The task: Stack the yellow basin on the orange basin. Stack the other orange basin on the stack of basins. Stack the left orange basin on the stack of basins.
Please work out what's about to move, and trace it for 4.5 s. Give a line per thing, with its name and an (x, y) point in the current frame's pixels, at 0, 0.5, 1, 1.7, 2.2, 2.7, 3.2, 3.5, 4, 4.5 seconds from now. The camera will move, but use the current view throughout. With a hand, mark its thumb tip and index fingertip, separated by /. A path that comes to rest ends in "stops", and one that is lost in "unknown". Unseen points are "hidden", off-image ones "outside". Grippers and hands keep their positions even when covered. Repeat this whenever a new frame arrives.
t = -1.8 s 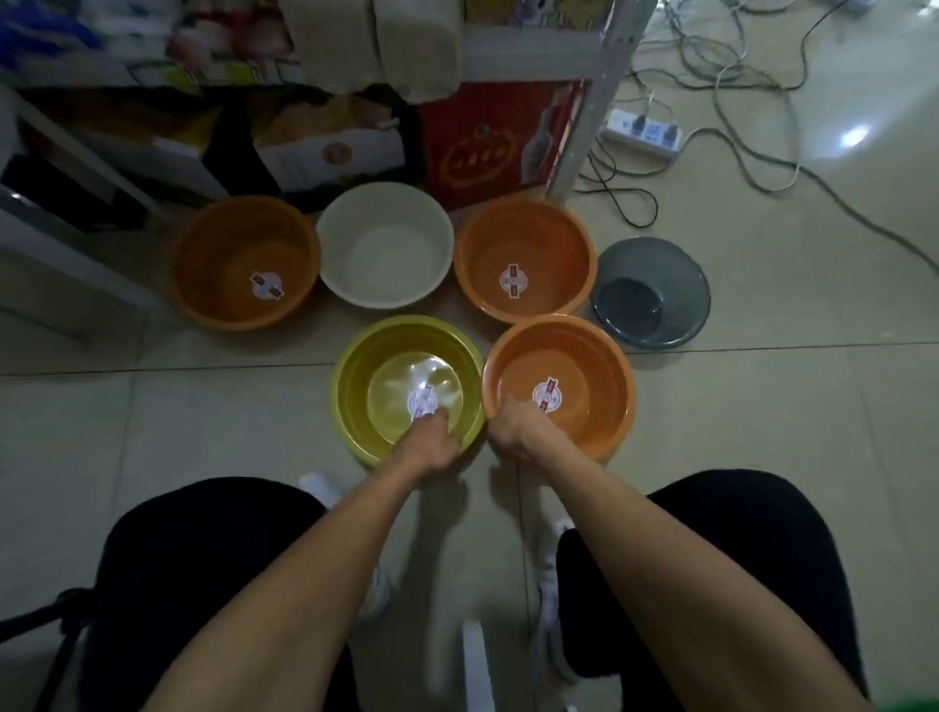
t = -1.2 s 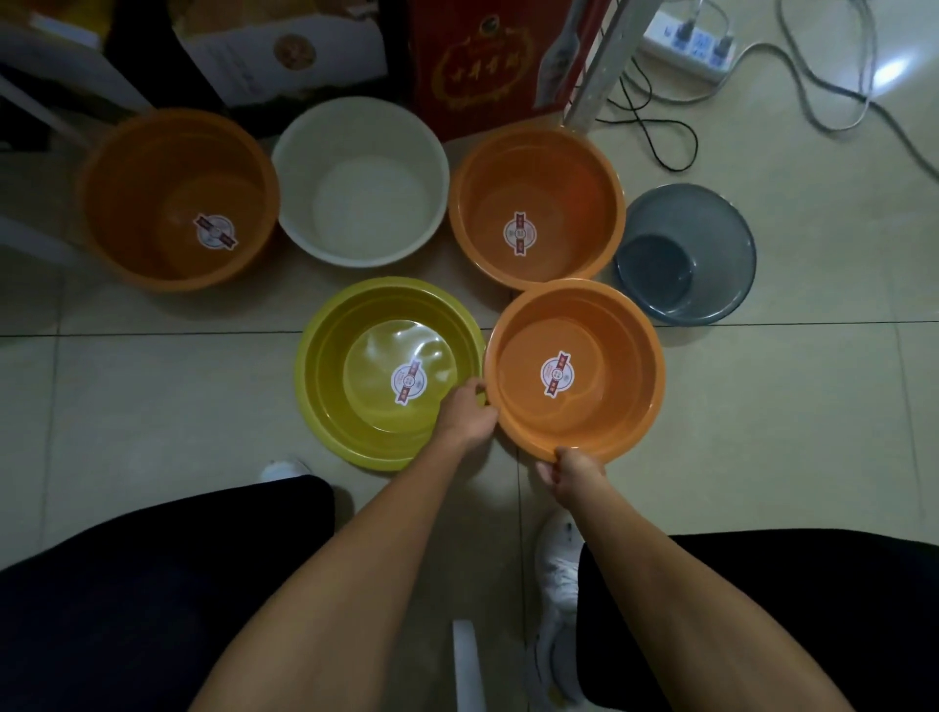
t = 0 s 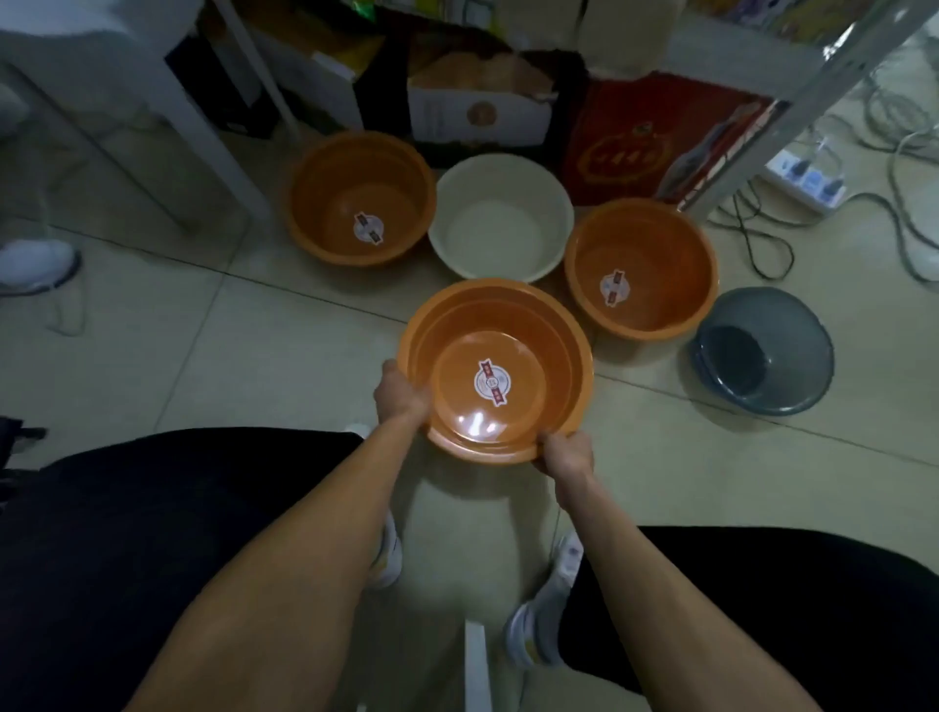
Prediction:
orange plastic basin: (494, 370) (486, 378) (513, 368) (530, 363) (517, 430) hidden hidden hidden hidden hidden
orange plastic basin: (641, 269) (641, 269) (641, 269) (656, 239) (551, 321) (529, 364) (525, 367) (524, 368) (497, 364) (497, 364)
left hand: (426, 384)/(406, 372) (440, 393)/(401, 340) (470, 364)/(442, 328) (487, 341)/(452, 309) (461, 287)/(487, 300) (478, 340)/(455, 325) (499, 396)/(466, 353) (476, 368)/(460, 366) (367, 265)/(365, 271) (333, 240)/(326, 239)
right hand: (534, 433)/(532, 438) (521, 411)/(581, 380) (593, 360)/(602, 378) (681, 299)/(679, 312) (616, 383)/(614, 380) (589, 398)/(624, 375) (559, 423)/(600, 380) (555, 381)/(573, 346) (419, 286)/(425, 267) (390, 229)/(401, 230)

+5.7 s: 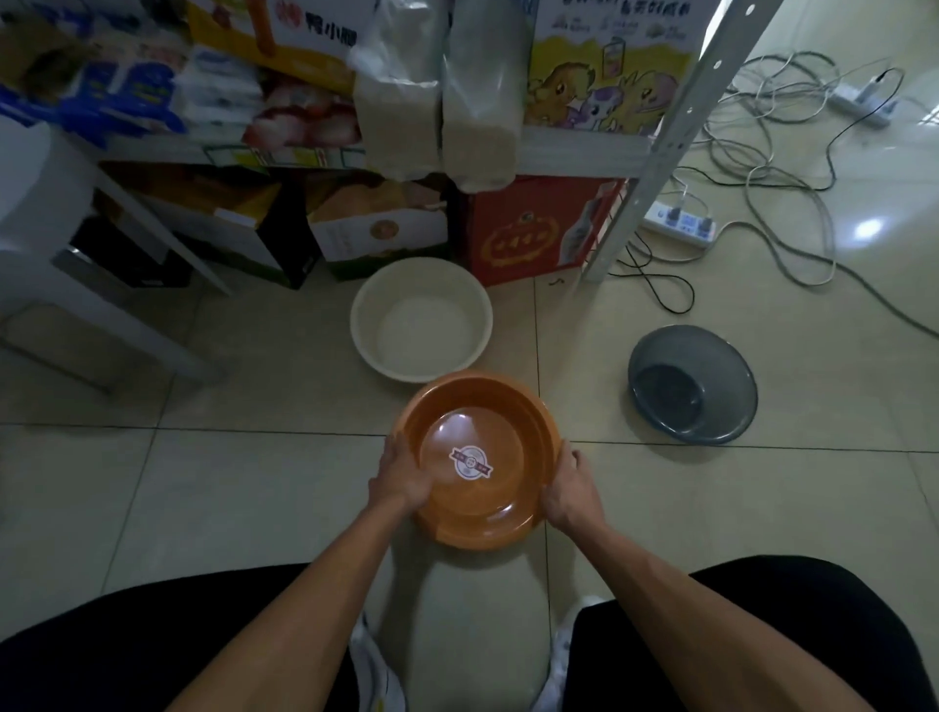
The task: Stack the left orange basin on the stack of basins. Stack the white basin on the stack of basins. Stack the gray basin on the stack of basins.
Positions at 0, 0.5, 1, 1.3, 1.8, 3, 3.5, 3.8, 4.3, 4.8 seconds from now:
orange plastic basin: (477, 460) (476, 456) (487, 444) (495, 392) (405, 296) (505, 457) (505, 467) stops
translucent gray basin: (693, 385) (693, 385) (693, 385) (693, 385) (693, 385) (693, 385) (693, 385) (664, 358) (516, 407) (496, 451)
left hand: (439, 465)/(412, 436) (441, 474)/(408, 453) (436, 466)/(427, 471) (433, 416)/(426, 400) (353, 346)/(341, 331) (490, 443)/(470, 423) (661, 408)/(658, 400) (613, 386)/(582, 374) (473, 425)/(462, 411) (460, 484)/(435, 450)
right hand: (528, 472)/(558, 444) (521, 484)/(562, 453) (557, 483)/(555, 488) (559, 440)/(556, 438) (470, 308)/(469, 305) (590, 452)/(593, 463) (677, 412)/(680, 440) (687, 389)/(685, 405) (572, 457)/(573, 447) (549, 486)/(562, 477)

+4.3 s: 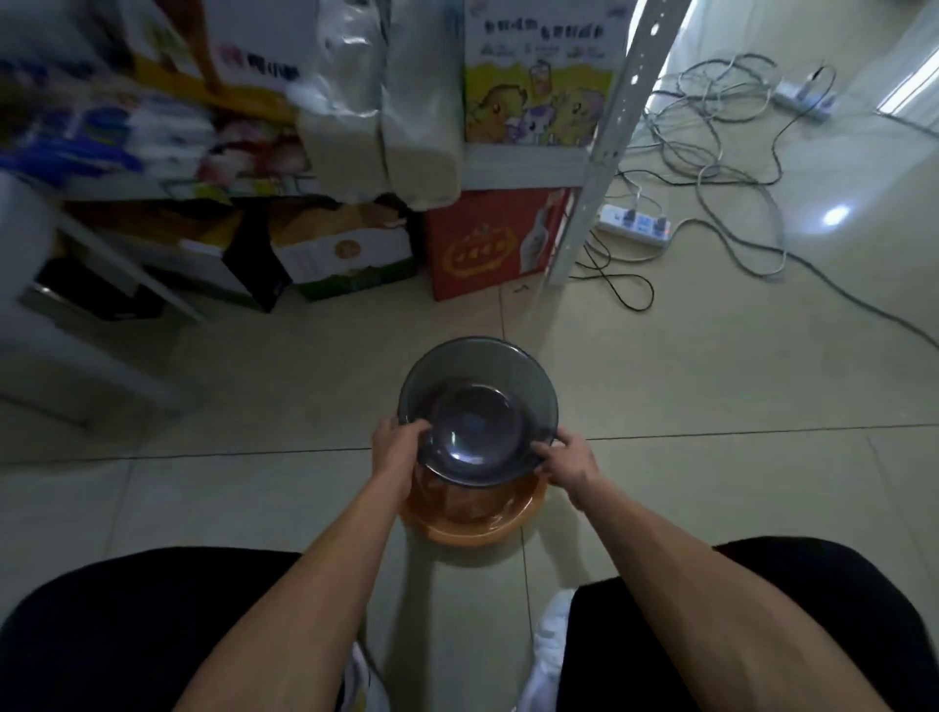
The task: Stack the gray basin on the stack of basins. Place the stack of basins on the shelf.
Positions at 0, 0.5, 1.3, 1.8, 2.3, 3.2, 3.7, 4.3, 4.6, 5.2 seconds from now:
orange plastic basin: (472, 511) (472, 511) (472, 511) (472, 511) (463, 462) (464, 460) (460, 431) (472, 460) (466, 452) (449, 213)
translucent gray basin: (478, 411) (461, 455) (463, 460) (463, 455) (464, 459) (464, 458) (461, 425) (472, 456) (466, 448) (451, 209)
left hand: (433, 430)/(422, 418) (423, 488)/(402, 458) (428, 503)/(405, 463) (416, 502)/(410, 456) (423, 496)/(428, 485) (430, 504)/(409, 506) (410, 460)/(390, 452) (430, 499)/(415, 475) (425, 502)/(420, 503) (376, 273)/(359, 268)
right hand: (534, 454)/(535, 445) (513, 485)/(527, 475) (523, 487)/(531, 471) (519, 481)/(532, 459) (509, 497)/(524, 476) (503, 511)/(518, 522) (508, 485)/(516, 490) (518, 517)/(528, 522) (509, 505)/(514, 510) (524, 295)/(540, 302)

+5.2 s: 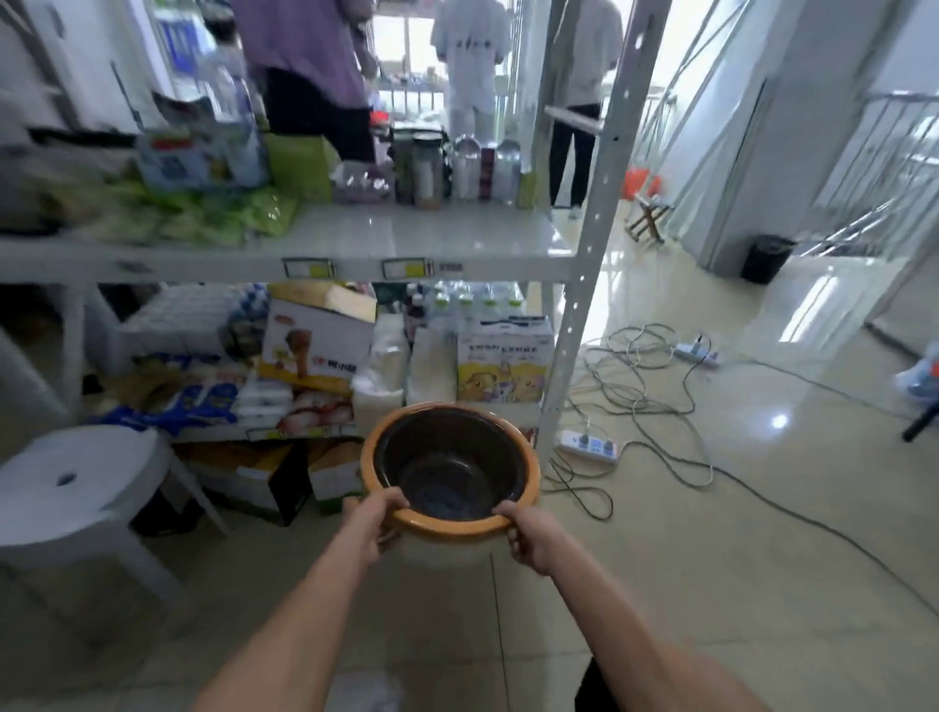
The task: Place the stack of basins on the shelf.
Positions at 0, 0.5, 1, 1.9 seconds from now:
orange plastic basin: (450, 471) (444, 275) (434, 179) (430, 173)
white plastic basin: hidden (441, 381) (437, 259) hidden
translucent gray basin: (450, 464) (444, 258) (434, 168) (430, 173)
left hand: (408, 505)/(395, 501) (362, 292)/(347, 300) (371, 192)/(369, 202) (377, 186)/(378, 208)
right hand: (495, 517)/(504, 522) (524, 309)/(534, 316) (499, 203)/(506, 212) (488, 164)/(492, 218)

